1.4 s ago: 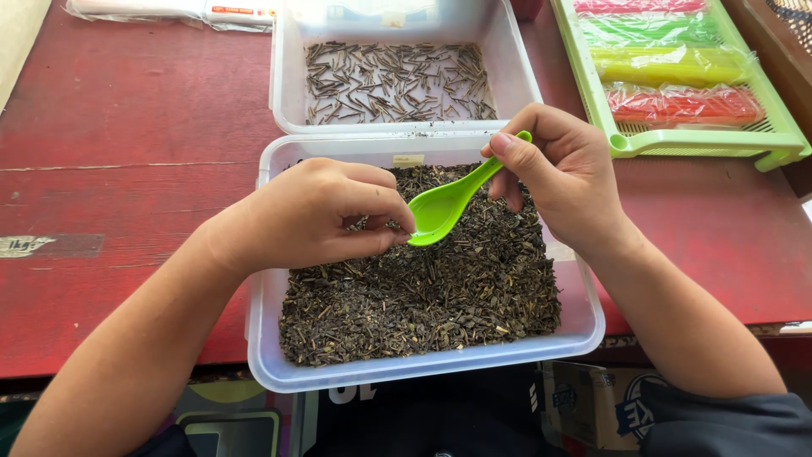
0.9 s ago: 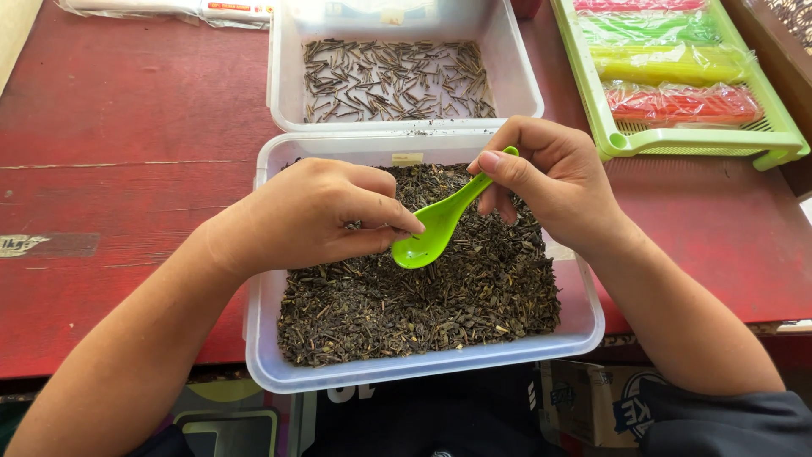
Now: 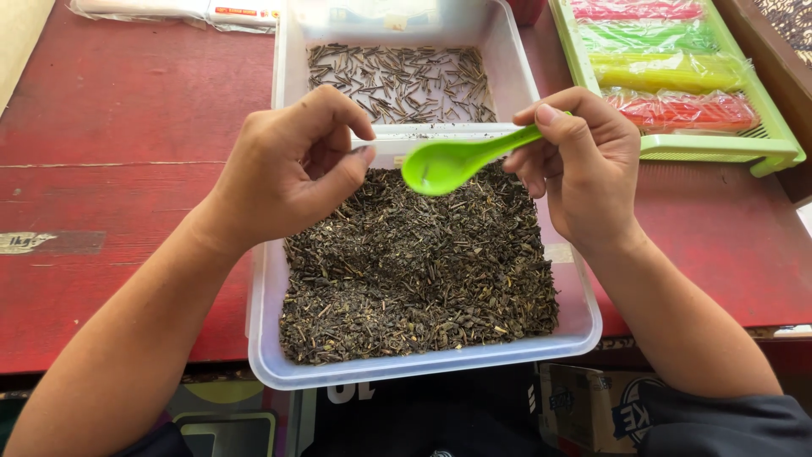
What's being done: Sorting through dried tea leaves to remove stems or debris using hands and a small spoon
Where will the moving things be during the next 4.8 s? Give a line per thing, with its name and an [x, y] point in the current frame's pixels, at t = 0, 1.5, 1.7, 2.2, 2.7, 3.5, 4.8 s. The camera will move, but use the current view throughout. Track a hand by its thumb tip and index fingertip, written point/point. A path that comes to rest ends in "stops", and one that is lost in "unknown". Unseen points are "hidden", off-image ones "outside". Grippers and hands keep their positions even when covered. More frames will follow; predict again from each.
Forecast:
green plastic spoon: [467, 157] [492, 60] [474, 115] [447, 125] [434, 152] [402, 201] [385, 162]
left hand: [365, 153]/[363, 146] [366, 162]/[366, 159] [365, 167]/[370, 160] [377, 177]/[370, 139] [389, 183]/[365, 137] [400, 239]/[403, 186] [388, 199]/[390, 154]
right hand: [542, 108]/[526, 123] [554, 77]/[546, 58] [542, 92]/[530, 73] [542, 140]/[523, 135] [535, 172]/[511, 177] [500, 225]/[469, 222] [463, 205]/[454, 189]

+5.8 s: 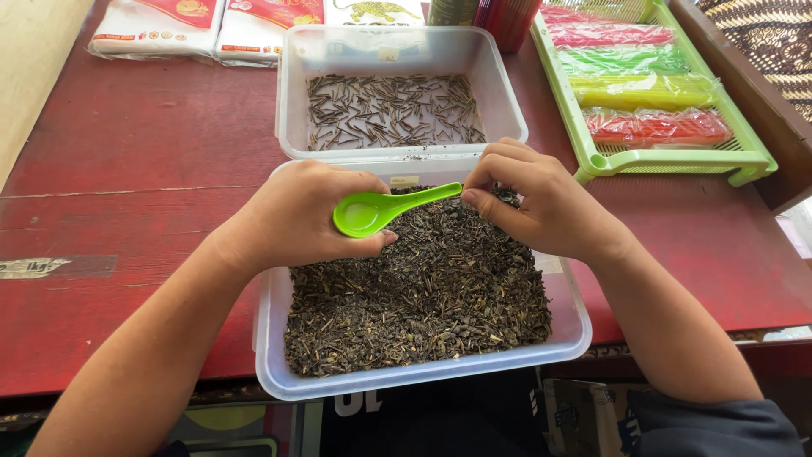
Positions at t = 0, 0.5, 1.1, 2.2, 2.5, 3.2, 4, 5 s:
green plastic spoon: [388, 207] [390, 214] [390, 213] [392, 228] [399, 213] [401, 178] [402, 188] [400, 194]
small bunch of dried tea stems: hidden hidden hidden hidden hidden [386, 189] [385, 201] [385, 205]
left hand: [388, 240]/[389, 198] [381, 243]/[391, 209] [387, 247]/[397, 207] [390, 288]/[414, 219] [399, 264]/[418, 195] [396, 221]/[402, 167] [397, 229]/[400, 181] [399, 232]/[398, 184]
right hand: [465, 193]/[475, 197] [467, 191]/[478, 198] [460, 198]/[459, 194] [473, 219]/[429, 224] [471, 215]/[431, 209] [470, 231]/[477, 231] [471, 238]/[475, 239] [446, 295]/[450, 297]

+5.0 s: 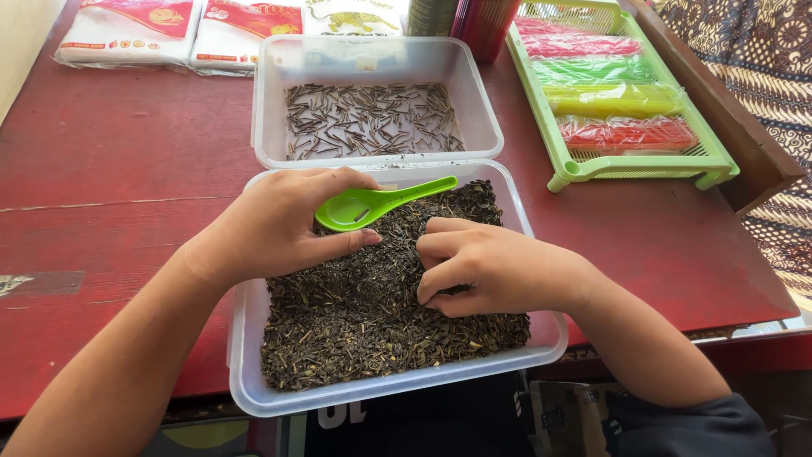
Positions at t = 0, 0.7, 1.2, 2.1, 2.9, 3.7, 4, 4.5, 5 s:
green plastic spoon: [377, 203] [377, 206] [381, 217] [372, 185] [378, 200] [380, 207] stops
left hand: [376, 241]/[375, 193] [374, 245]/[375, 197] [374, 254]/[378, 206] [368, 232]/[371, 172] [375, 243]/[379, 190] [376, 246]/[375, 197] stops
right hand: [425, 303]/[428, 305] [467, 213]/[475, 213] [459, 203]/[467, 207] [457, 233]/[466, 235] [455, 266]/[462, 267] [468, 247]/[469, 249] [473, 212]/[471, 220] [460, 204]/[452, 198] [468, 284]/[460, 290]

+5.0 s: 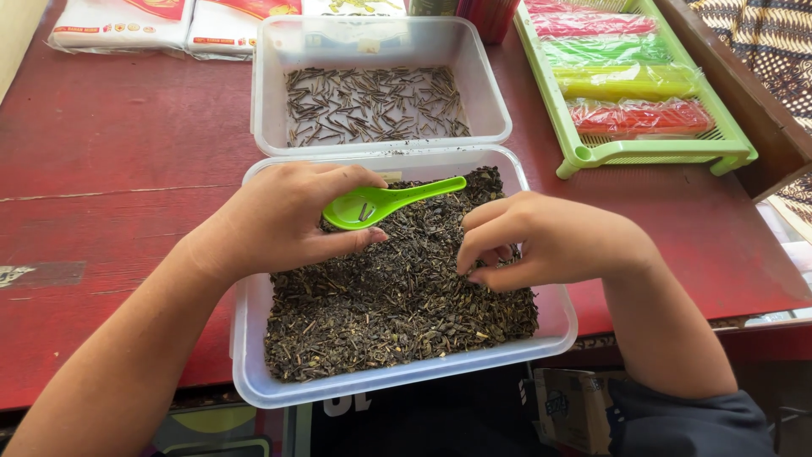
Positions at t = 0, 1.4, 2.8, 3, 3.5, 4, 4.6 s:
right hand: [474, 275]/[466, 281] [470, 289]/[448, 295] [470, 293]/[476, 291] [458, 276]/[455, 282] [462, 274]/[461, 270] [472, 238]/[464, 242] [474, 212]/[471, 209]

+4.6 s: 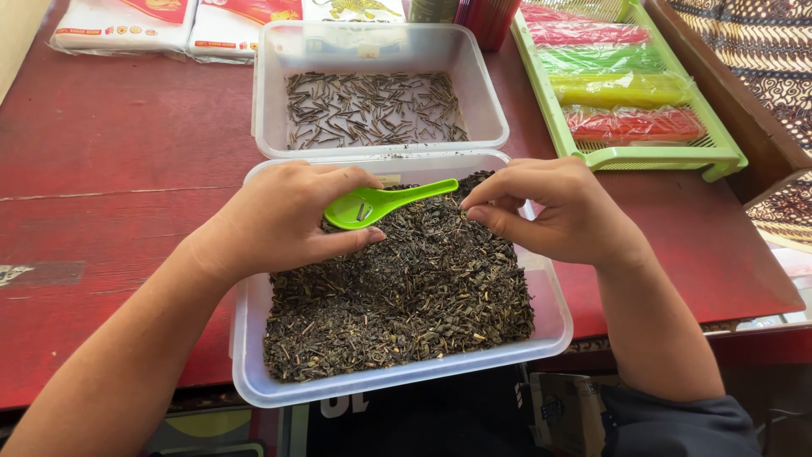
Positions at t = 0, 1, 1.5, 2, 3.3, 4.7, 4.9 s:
green plastic spoon: [382, 202] [385, 207] [385, 211] [353, 142] [373, 174] [381, 219] [381, 221]
small bunch of dried tea stems: [364, 211] [365, 217] [366, 220] [338, 162] [356, 188] [364, 229] [365, 230]
left hand: [379, 239]/[376, 191] [377, 245]/[379, 198] [377, 249]/[382, 201] [357, 188]/[345, 134] [373, 215]/[367, 164] [375, 257]/[380, 207] [373, 258]/[382, 207]
right hand: [473, 215]/[469, 211] [471, 195]/[478, 196] [465, 200]/[469, 200] [484, 163]/[488, 165] [450, 241]/[446, 240] [456, 208]/[448, 203] [457, 211]/[447, 205]

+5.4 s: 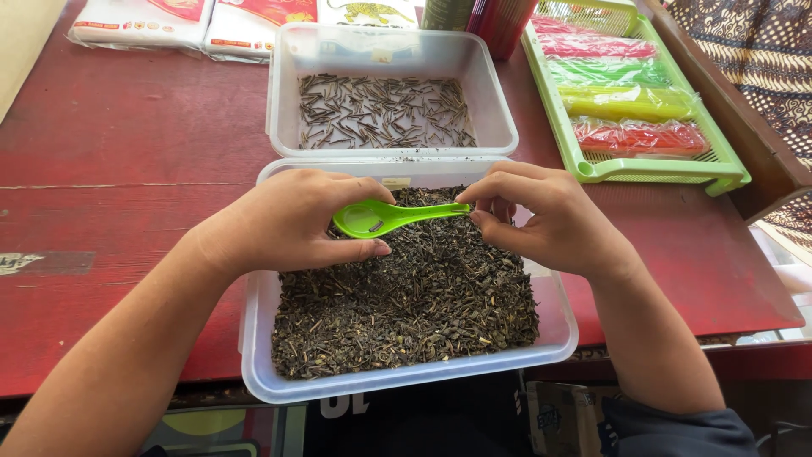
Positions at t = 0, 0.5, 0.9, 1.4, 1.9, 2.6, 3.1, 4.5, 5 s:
green plastic spoon: [393, 217] [391, 210] [389, 210] [385, 198] [350, 149] [342, 131] [341, 134] [331, 126] [332, 130]
small bunch of dried tea stems: [376, 226] [374, 219] [373, 220] [369, 208] [334, 166] [328, 150] [328, 151] [318, 144] [319, 145]
left hand: [385, 254]/[390, 206] [383, 246]/[387, 202] [383, 246]/[386, 204] [376, 231]/[381, 186] [348, 185]/[342, 138] [339, 166]/[330, 118] [339, 167]/[334, 123] [334, 159]/[324, 117] [336, 164]/[325, 119]
right hand: [471, 212]/[460, 203] [474, 215]/[470, 206] [469, 222]/[453, 210] [467, 215]/[453, 168] [430, 245]/[427, 244] [339, 235]/[334, 225] [355, 229]/[352, 222] [361, 205]/[361, 199] [362, 148]/[364, 142]

